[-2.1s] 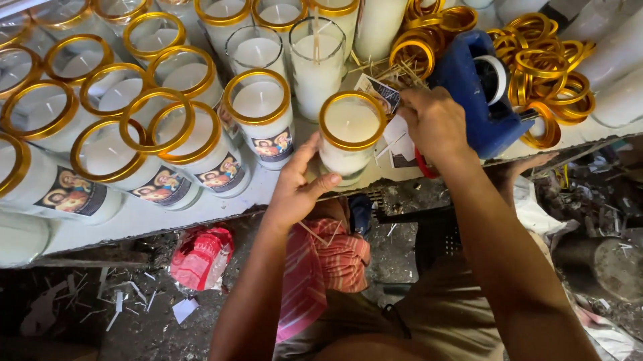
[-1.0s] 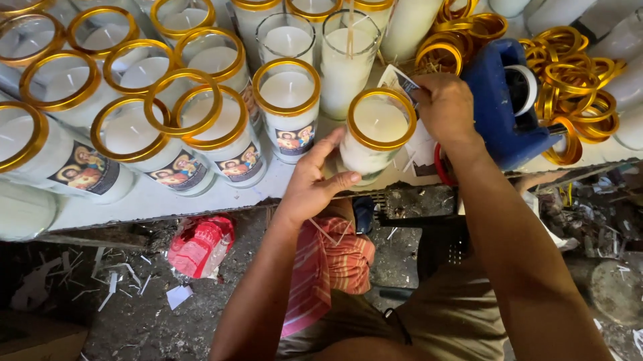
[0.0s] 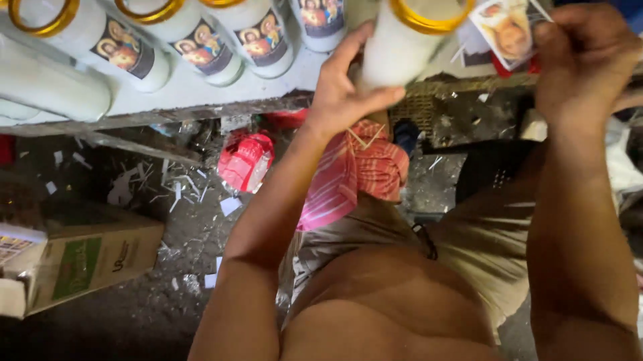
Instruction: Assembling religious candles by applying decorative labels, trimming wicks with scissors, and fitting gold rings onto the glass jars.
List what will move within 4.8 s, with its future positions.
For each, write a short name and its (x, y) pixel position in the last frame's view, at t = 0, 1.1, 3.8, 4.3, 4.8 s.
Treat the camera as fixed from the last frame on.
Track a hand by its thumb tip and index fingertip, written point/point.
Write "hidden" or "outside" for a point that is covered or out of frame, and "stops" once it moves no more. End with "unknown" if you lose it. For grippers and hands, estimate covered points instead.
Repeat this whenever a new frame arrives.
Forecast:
gold-rimmed glass candle: (407, 40) (356, 162) (357, 154) (358, 154) (360, 159)
religious portrait label: (507, 30) (358, 166) (352, 163) (352, 164) (354, 168)
left hand: (401, 91)/(375, 23) (345, 169)/(335, 138) (354, 180)/(336, 155) (354, 183)/(337, 158) (354, 188)/(339, 163)
right hand: (544, 23)/(556, 20) (379, 169)/(385, 144) unknown

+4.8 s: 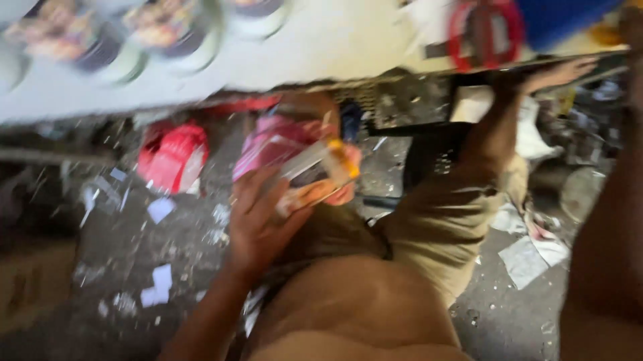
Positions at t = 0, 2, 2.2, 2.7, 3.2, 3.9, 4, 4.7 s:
gold-rimmed glass candle: (313, 176) (314, 183) (312, 185) (309, 185) (321, 179) (313, 173) (309, 173) (291, 193)
religious portrait label: (306, 188) (313, 198) (314, 200) (322, 201) (323, 196) (308, 182) (303, 182) (278, 206)
left hand: (309, 208)/(289, 184) (317, 216)/(295, 194) (317, 214)/(299, 195) (319, 216)/(307, 203) (321, 212)/(308, 196) (307, 201)/(283, 169) (307, 202)/(282, 170) (296, 221)/(264, 195)
right hand: (609, 70)/(619, 47) (368, 173)/(384, 158) (341, 176)/(355, 167) (333, 166)/(352, 171) (354, 203)/(365, 194) (342, 184)/(361, 176) (350, 186)/(362, 164) (400, 156)/(408, 109)

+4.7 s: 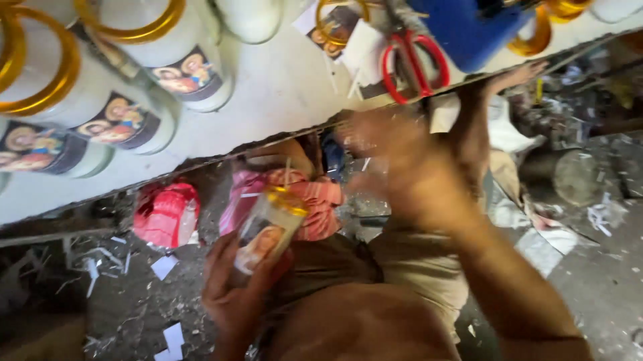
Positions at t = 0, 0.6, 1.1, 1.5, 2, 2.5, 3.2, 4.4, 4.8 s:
gold-rimmed glass candle: (269, 233) (276, 219) (279, 219) (281, 217) (289, 220) (283, 220) (286, 224) (320, 197) (289, 56)
religious portrait label: (259, 248) (268, 227) (268, 227) (273, 224) (290, 226) (285, 222) (286, 230) (314, 239) (288, 109)
left hand: (278, 258)/(244, 239) (283, 245)/(254, 228) (282, 245)/(254, 226) (280, 248)/(255, 225) (278, 244)/(281, 233) (265, 239)/(265, 239) (239, 233)/(245, 237) (262, 242)/(235, 216) (269, 247)/(252, 219)
right hand: (354, 185)/(348, 146) outside (523, 24)/(530, 5) (540, 40)/(535, 10) (327, 214)/(325, 177) (285, 258)/(287, 232) (288, 262)/(300, 251) (318, 238)/(332, 160) (270, 92)/(296, 11)

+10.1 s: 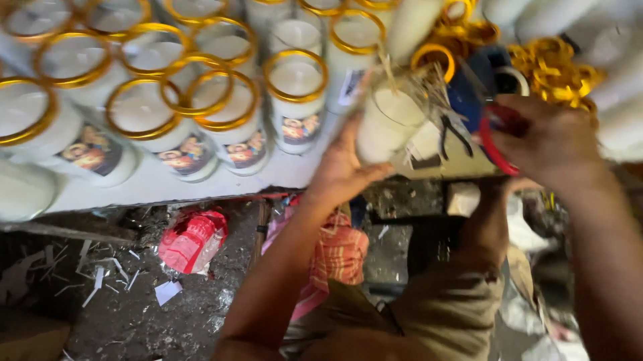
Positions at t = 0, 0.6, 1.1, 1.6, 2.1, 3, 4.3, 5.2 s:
plain white glass candle: (388, 120) (367, 115) (361, 112) (374, 114) (371, 115) (355, 185) (381, 150) (392, 137)
red-handled scissors: (490, 118) (468, 134) (478, 166) stops
gold ring: (403, 108) (403, 108) (403, 108) (419, 94) (439, 75) (376, 219) (475, 87) (403, 116)
left hand: (395, 168)/(368, 107) (376, 160)/(352, 108) (376, 157)/(353, 105) (384, 157)/(351, 103) (391, 156)/(359, 102) (351, 219)/(352, 201) (396, 198)/(367, 135) (411, 155)/(392, 96)
right hand: (490, 137)/(499, 100) (448, 155)/(461, 139) (423, 128)/(427, 121) (409, 108)/(411, 104) (460, 89)/(462, 80) (399, 235)/(375, 233) (471, 122)/(472, 113) (421, 143)/(413, 132)

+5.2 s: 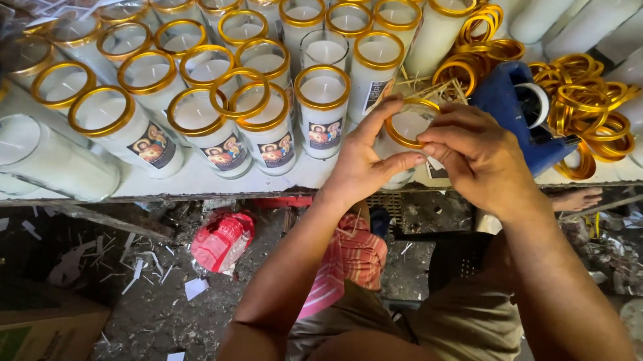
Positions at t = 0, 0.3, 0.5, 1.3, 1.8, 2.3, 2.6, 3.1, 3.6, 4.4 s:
left hand: (420, 157)/(403, 104) (421, 156)/(403, 103) (423, 158)/(400, 99) (422, 163)/(402, 83) (416, 149)/(403, 91) (402, 167)/(372, 98) (486, 227)/(493, 220) (493, 215)/(502, 185) (556, 198)/(571, 175) (509, 217)/(511, 200)
right hand: (428, 146)/(420, 135) (430, 149)/(429, 128) (427, 146)/(436, 110) (439, 146)/(454, 114) (431, 143)/(452, 113) (517, 147)/(562, 117) (537, 153)/(577, 130) (537, 120)/(552, 108) (633, 301)/outside (538, 175)/(532, 144)

